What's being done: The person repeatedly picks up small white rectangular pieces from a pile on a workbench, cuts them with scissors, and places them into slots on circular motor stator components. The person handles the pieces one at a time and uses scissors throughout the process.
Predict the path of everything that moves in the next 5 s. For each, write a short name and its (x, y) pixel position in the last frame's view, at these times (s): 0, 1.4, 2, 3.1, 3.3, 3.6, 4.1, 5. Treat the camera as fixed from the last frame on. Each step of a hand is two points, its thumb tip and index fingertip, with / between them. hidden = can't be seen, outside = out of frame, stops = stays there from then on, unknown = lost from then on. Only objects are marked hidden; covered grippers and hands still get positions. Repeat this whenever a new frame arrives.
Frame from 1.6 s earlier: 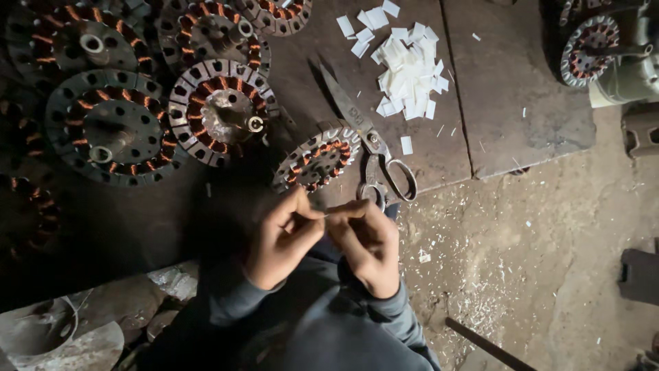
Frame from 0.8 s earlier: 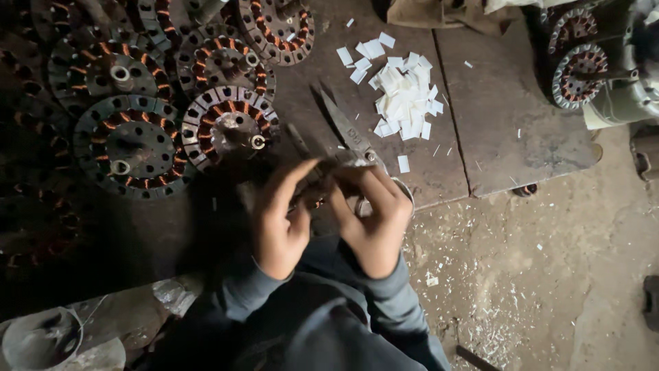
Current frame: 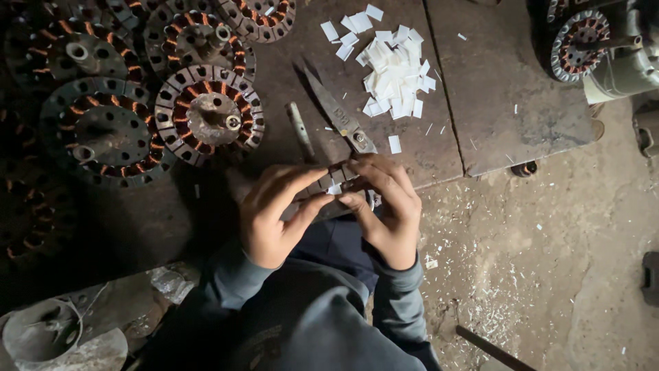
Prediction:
large metal scissors: (358, 139) (358, 139) (373, 144) (450, 259) (431, 251) (393, 234) (386, 231) (403, 246)
copper-wound stator with white slot liners: (327, 185) (338, 201) (323, 157) (335, 151) stops
small white rectangular piece: (394, 144) (394, 144) (394, 144) hidden hidden (413, 206) (394, 207) (420, 228)
left hand: (325, 195)/(320, 166) (341, 217)/(334, 190) (340, 134)/(327, 120) (415, 200)/(422, 177) (423, 205)/(434, 194) (405, 209)/(413, 198) (382, 213)/(391, 200) (418, 233)/(422, 223)
right hand: (343, 193)/(358, 169) (353, 215)/(379, 195) (378, 209)/(391, 183) (430, 271)/(412, 259) (415, 269)/(397, 259) (363, 267)/(382, 230) (344, 256)/(368, 230) (366, 272)/(385, 250)

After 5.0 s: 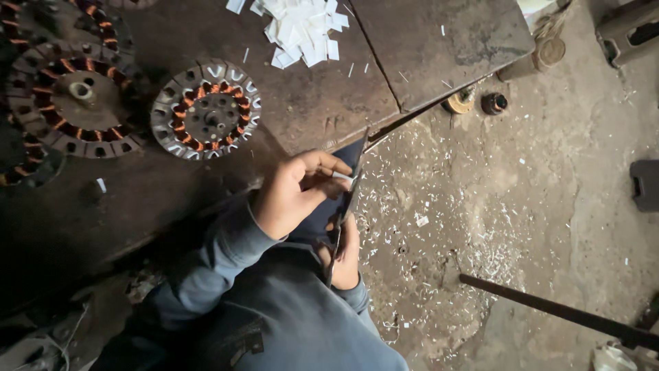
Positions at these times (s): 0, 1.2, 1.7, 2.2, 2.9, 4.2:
large metal scissors: (345, 206) (329, 160) (325, 181) (284, 223) (298, 204) (280, 93)
small white rectangular piece: (343, 179) (287, 151) (259, 151) (243, 137) (266, 125) (266, 149)
left hand: (342, 185)/(345, 174) (274, 159)/(268, 155) (245, 157)/(230, 160) (230, 136)/(235, 111) (252, 136)/(245, 113) (244, 149)/(241, 142)
right hand: (319, 244)/(334, 216) (311, 197)/(321, 196) (302, 241)/(309, 222) (295, 271)/(299, 252) (284, 250)/(305, 246) (268, 153)/(266, 145)

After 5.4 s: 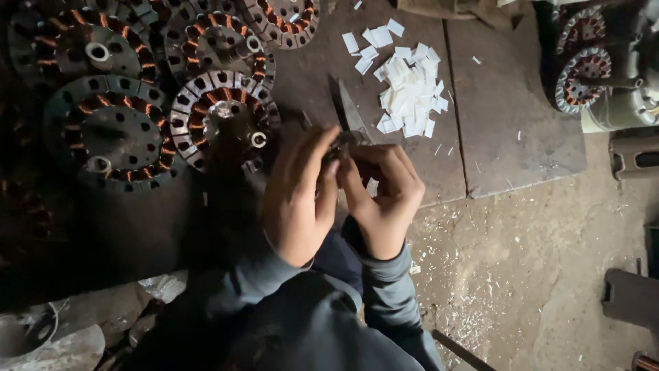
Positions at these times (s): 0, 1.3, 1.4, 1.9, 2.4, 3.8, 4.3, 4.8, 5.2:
large metal scissors: (356, 126) (356, 126) (356, 126) (356, 126) (356, 126) (373, 230) (374, 230) (376, 234) (376, 227)
copper-wound stator with white slot liners: (332, 158) (366, 210) (362, 219) (359, 221) (362, 210) (318, 154) stops
small white rectangular piece: hidden hidden hidden hidden hidden hidden (405, 171) (415, 199) (412, 188)
small white rectangular piece: hidden hidden hidden hidden hidden (402, 119) (382, 136) stops
left hand: (329, 164)/(328, 126) (352, 223)/(360, 201) (358, 235)/(360, 208) (358, 236)/(359, 221) (358, 224)/(366, 200) (407, 159)/(404, 120) (403, 224)/(412, 175) (409, 202)/(409, 199) (411, 191)/(415, 180)
right hand: (345, 157)/(352, 147) (366, 221)/(376, 220) (367, 230)/(385, 223) (372, 229)/(388, 215) (374, 224)/(392, 201) (367, 263)/(363, 265) (374, 273)/(357, 249) (370, 266)/(365, 261) (358, 256)/(370, 234)

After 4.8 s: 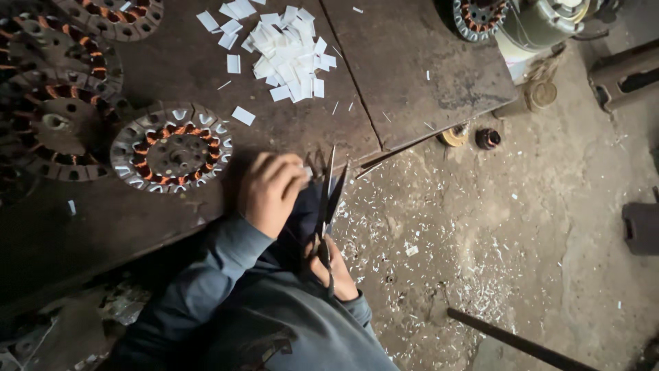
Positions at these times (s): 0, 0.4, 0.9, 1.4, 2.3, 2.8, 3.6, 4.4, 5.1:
large metal scissors: (322, 227) (323, 219) (320, 224) (320, 219) (317, 204) (318, 206) (325, 220) (291, 238) (359, 175)
small white rectangular piece: (307, 172) (317, 165) (318, 170) (324, 174) (325, 172) (323, 173) (318, 166) (296, 158) (299, 173)
left hand: (304, 176)/(299, 172) (316, 167)/(318, 156) (319, 176)/(320, 167) (320, 179)/(322, 169) (317, 173)/(323, 166) (319, 173)/(321, 166) (317, 170)/(321, 159) (292, 161)/(296, 146) (292, 162)/(295, 135)
right hand: (311, 259)/(314, 256) (300, 252)/(313, 227) (303, 245)/(304, 231) (299, 237)/(305, 231) (284, 219)/(296, 200) (288, 222)/(295, 220) (295, 232)/(308, 240) (263, 265)/(280, 264) (307, 193)/(314, 190)

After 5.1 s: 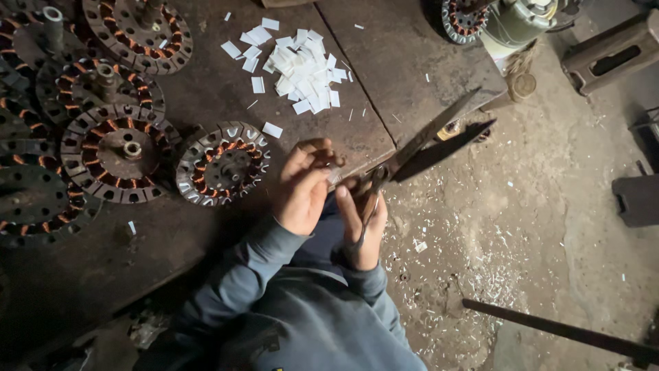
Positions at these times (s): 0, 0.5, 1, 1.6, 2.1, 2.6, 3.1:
large metal scissors: (385, 172) (378, 172) (370, 184) (317, 217) (324, 216) (332, 214) (334, 220)
small white rectangular piece: (334, 177) (333, 185) (328, 179) (308, 168) (335, 167) (349, 168) (352, 171)
left hand: (326, 168)/(325, 144) (327, 181)/(334, 173) (322, 182)/(329, 170) (302, 175)/(295, 153) (327, 167)/(326, 153) (341, 172)/(343, 158) (339, 177)/(344, 165)
right hand: (342, 194)/(347, 191) (339, 193)/(339, 183) (331, 203)/(338, 197) (296, 264)/(303, 234) (300, 259)/(308, 240) (306, 251)/(316, 238) (307, 253)/(320, 246)

